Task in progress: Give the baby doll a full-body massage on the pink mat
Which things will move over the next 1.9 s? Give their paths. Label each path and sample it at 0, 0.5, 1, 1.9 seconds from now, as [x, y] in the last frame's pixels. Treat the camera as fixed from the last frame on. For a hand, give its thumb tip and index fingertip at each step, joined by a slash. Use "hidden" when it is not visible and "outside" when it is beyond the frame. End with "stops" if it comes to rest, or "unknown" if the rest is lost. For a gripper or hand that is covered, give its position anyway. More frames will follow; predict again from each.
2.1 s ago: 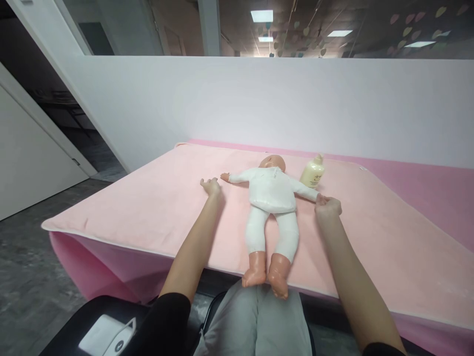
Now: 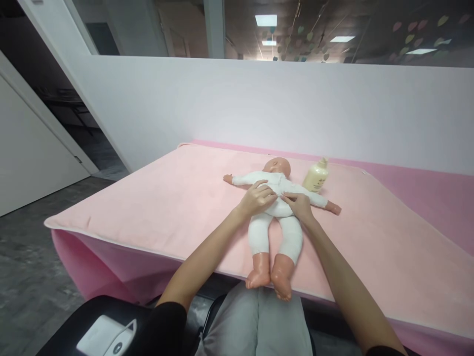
left hand: [275, 195]/[277, 203] [275, 195]/[276, 187] [274, 194]/[275, 197] [271, 184]/[276, 179]
right hand: [281, 197]/[280, 196] [281, 196]/[278, 198] [279, 192]/[279, 189] [282, 185]/[293, 168]

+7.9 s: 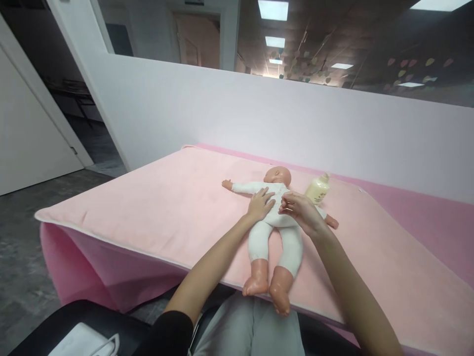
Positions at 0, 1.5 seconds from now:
right hand: [283, 195]/[284, 201] [296, 205]/[297, 207]

